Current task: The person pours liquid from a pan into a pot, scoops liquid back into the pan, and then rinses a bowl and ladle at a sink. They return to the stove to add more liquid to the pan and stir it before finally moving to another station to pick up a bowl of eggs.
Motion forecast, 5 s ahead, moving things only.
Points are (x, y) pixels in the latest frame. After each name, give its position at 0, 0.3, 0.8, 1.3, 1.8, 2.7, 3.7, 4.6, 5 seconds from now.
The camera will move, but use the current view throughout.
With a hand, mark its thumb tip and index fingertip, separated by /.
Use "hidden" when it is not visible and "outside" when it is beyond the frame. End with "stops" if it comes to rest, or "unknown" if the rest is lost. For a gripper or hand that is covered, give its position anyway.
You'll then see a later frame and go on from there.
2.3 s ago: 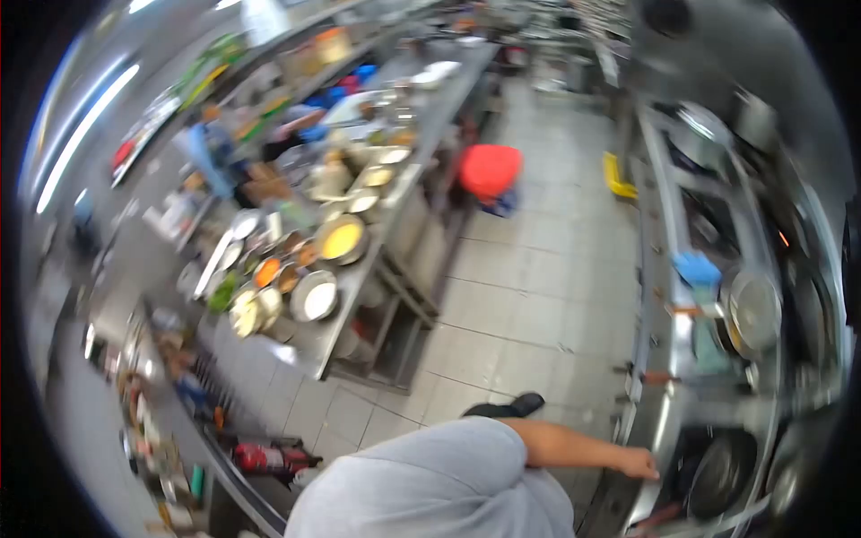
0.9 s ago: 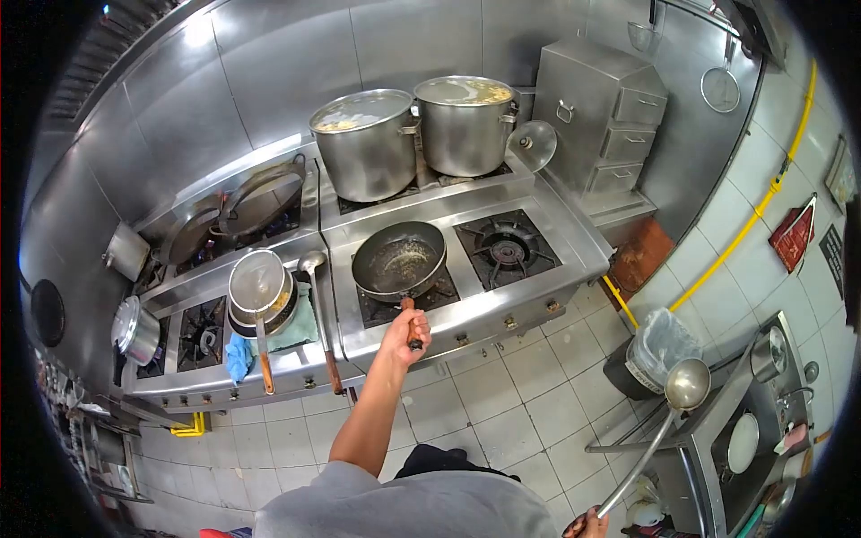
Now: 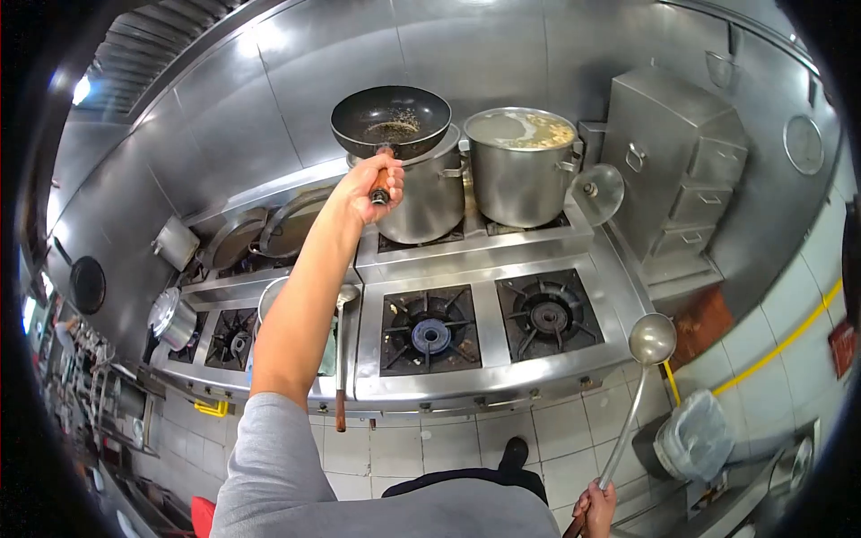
black frying pan with wooden handle: (390, 122) (387, 115) (364, 97) (367, 76) (365, 161) (421, 313) stops
long steel ladle with wooden grip: (634, 410) (672, 339) (654, 307) (644, 301) (619, 310) (528, 377) (520, 322) (429, 146) (445, 151)
left hand: (400, 163)/(384, 160) (415, 144)/(406, 141) (394, 144)/(392, 145) (380, 149)/(372, 148) (383, 257)/(380, 258) (399, 372)/(424, 380) (414, 411)/(427, 411) (358, 528)/(360, 528) outside
right hand: (593, 483)/(589, 491) (644, 420)/(644, 423) (647, 378)/(648, 387) (638, 375)/(639, 384) (597, 404)/(599, 404) (528, 460)/(529, 459) (540, 418)/(531, 417) (430, 181)/(434, 173) (433, 146)/(439, 149)

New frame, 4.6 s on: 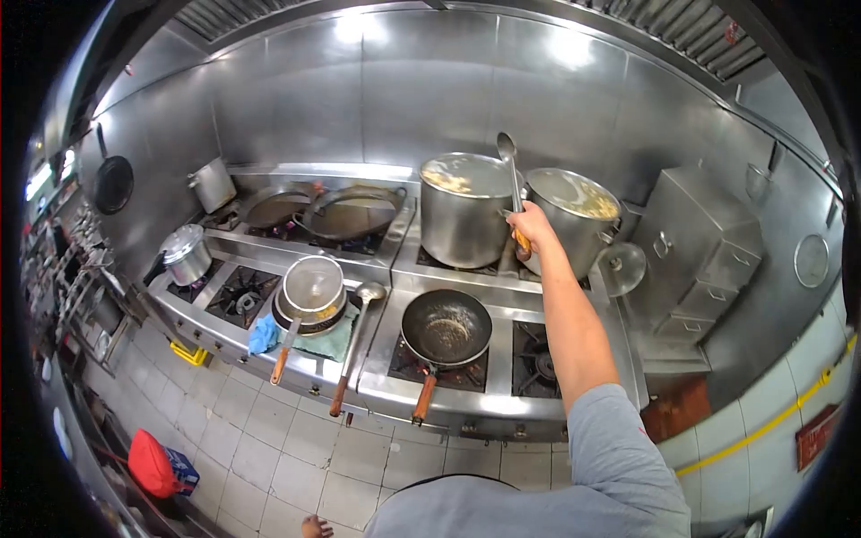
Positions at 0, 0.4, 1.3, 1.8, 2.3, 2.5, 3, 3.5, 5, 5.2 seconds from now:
long steel ladle with wooden grip: (515, 188) (524, 196) (489, 178) (471, 197) (457, 346) (454, 379) (499, 318) (496, 187) (471, 331) (463, 373)
left hand: (317, 513)/(317, 514) outside (333, 527)/(335, 526) (303, 523)/(305, 522) (300, 510)/(301, 510) (304, 513)/(305, 514) (323, 516)/(323, 517) (336, 532)/(337, 532) (316, 532)/(315, 525) (317, 526)/(316, 519)
right hand: (507, 218)/(511, 212) (515, 189)/(519, 193) (504, 158)/(508, 168) (493, 179)/(497, 191) (484, 359)/(482, 367) (469, 408)/(473, 394) (496, 386)/(508, 355) (493, 209)/(495, 210) (498, 351)/(488, 355) (478, 402)/(476, 388)

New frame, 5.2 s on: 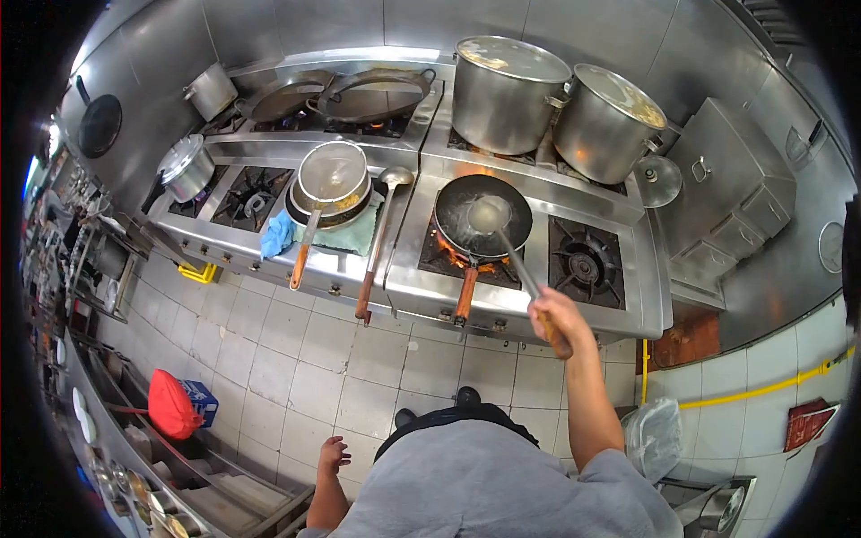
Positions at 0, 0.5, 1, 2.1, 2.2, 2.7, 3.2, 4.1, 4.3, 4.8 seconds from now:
long steel ladle with wooden grip: (519, 268) (562, 218) (571, 92) (580, 112) (569, 153) (521, 276) (498, 257) (418, 426) (404, 440) (347, 475)
left hand: (344, 446)/(342, 438) (364, 434)/(362, 426) (375, 427)/(374, 422) (349, 460)/(350, 456) (344, 457)/(345, 454) (354, 411)/(354, 404) (396, 452)/(395, 452) (462, 503)/(463, 502) (452, 506)/(453, 504) (442, 529)/(447, 526)
right hand: (537, 301)/(530, 285) (555, 297)/(563, 263) (566, 121)/(566, 112) (621, 121)/(596, 128) (612, 167)/(584, 172) (520, 337)/(527, 301) (496, 346)/(505, 346) (450, 423)/(457, 418) (428, 440)/(434, 437) (357, 472)/(354, 469)

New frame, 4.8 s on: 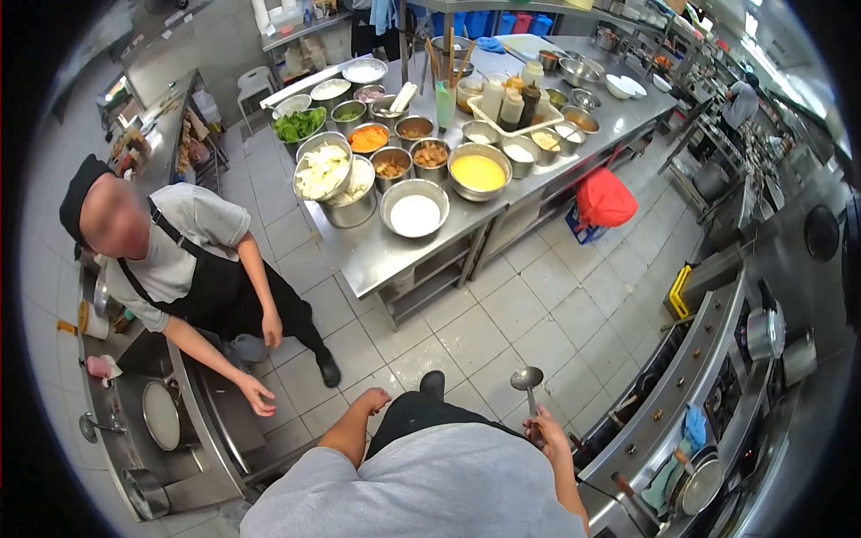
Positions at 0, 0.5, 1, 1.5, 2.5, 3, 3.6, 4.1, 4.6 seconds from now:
long steel ladle with wooden grip: (531, 402) (532, 307) (546, 232) (524, 173) (528, 150) (553, 174) (541, 165) (539, 161) (541, 168)
left hand: (394, 397)/(391, 400) (509, 323)/(507, 307) (549, 235)/(544, 232) (506, 168)/(494, 170) (519, 152)/(510, 155) (551, 180)/(544, 183) (536, 171)/(529, 172) (536, 162)/(528, 165) (538, 171)/(532, 172)
right hand: (532, 417)/(530, 410) (561, 315)/(542, 319) (604, 222)/(599, 214) (576, 128)/(576, 132) stops

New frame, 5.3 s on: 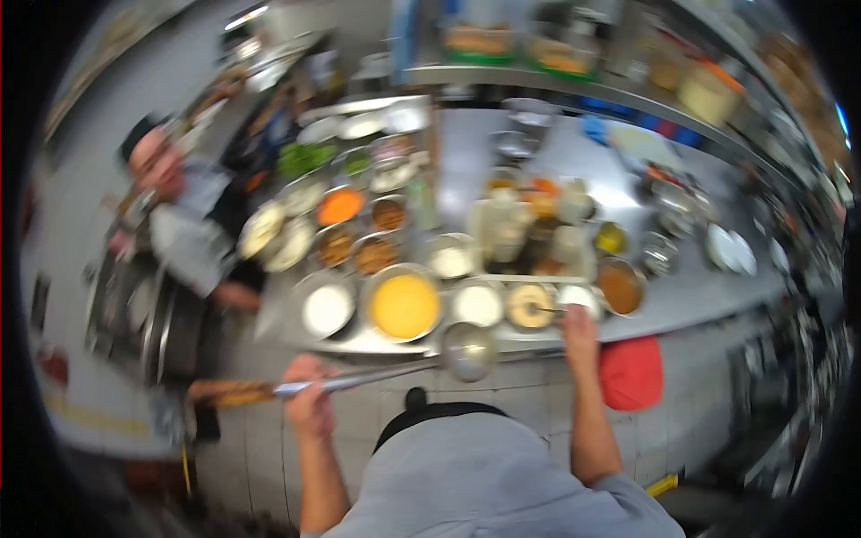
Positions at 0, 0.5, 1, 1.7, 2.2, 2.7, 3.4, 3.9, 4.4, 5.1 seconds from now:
long steel ladle with wooden grip: (370, 377) (345, 373) (319, 393) (391, 356) (470, 305) (515, 304) (357, 350) (328, 372) (291, 355) (159, 322)
steel bowl of white liquid: (324, 305) (324, 305) (324, 305) (324, 305) (324, 305) (324, 305) (323, 302) (310, 303) (248, 333) (156, 397)
small metal seasoning spoon: (545, 308) (549, 310) (543, 310) (555, 312) (564, 313) (564, 313) (564, 313) (564, 313) hidden hidden
left hand: (319, 388)/(316, 382) (334, 375)/(332, 371) (301, 396)/(299, 394) (353, 354)/(369, 351) (465, 311)/(473, 304) (371, 395)/(367, 386) (301, 319)/(299, 307) (292, 315)/(291, 305) (241, 354)/(242, 339) (160, 412)/(159, 409)
right hand: (567, 315)/(568, 312) (569, 316)/(567, 312) (561, 309)/(562, 305) (572, 380)/(528, 368) (396, 359)/(355, 358) (531, 410)/(525, 393) (376, 463)/(383, 442) (332, 435)/(345, 410) (321, 431)/(327, 425) (179, 348)/(177, 341)

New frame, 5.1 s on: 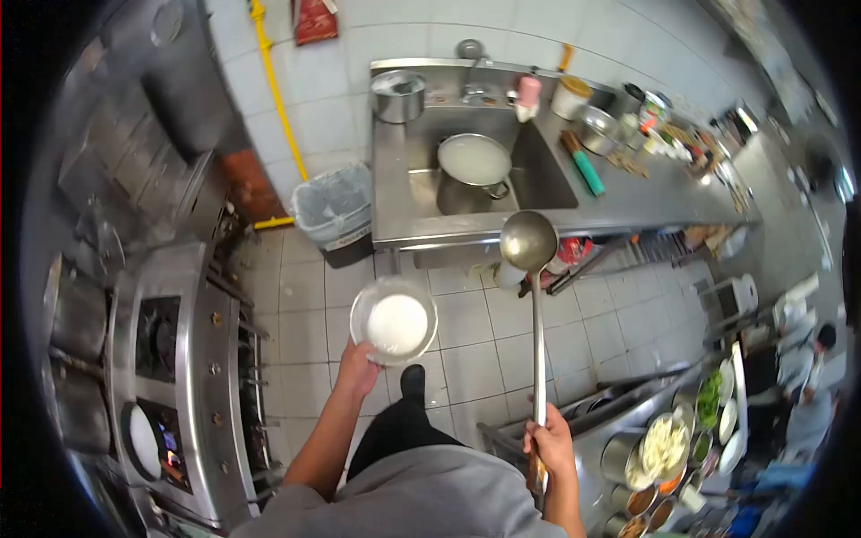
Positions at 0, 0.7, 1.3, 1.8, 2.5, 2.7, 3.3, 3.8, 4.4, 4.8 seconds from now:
long steel ladle with wooden grip: (540, 343) (523, 156) (517, 98) (509, 101) (525, 111) (524, 124) (511, 135) (508, 121) (509, 106) (515, 116)
steel bowl of white liquid: (394, 320) (425, 133) (484, 112) (481, 108) (485, 95) (484, 91) stops
left hand: (376, 346)/(373, 322) (413, 179)/(404, 171) (462, 159)/(451, 153) (464, 148)/(455, 142) (475, 125)/(471, 120) (474, 122)/(470, 116) (486, 120)/(477, 111) stops
right hand: (529, 427)/(529, 402) (532, 192)/(527, 185) (515, 115)/(512, 115) (517, 125)/(513, 120) (534, 135)/(536, 118) (526, 161)/(530, 151) (514, 169)/(522, 145) (509, 155)/(520, 136) (519, 140)/(523, 115) (519, 151)/(528, 133)

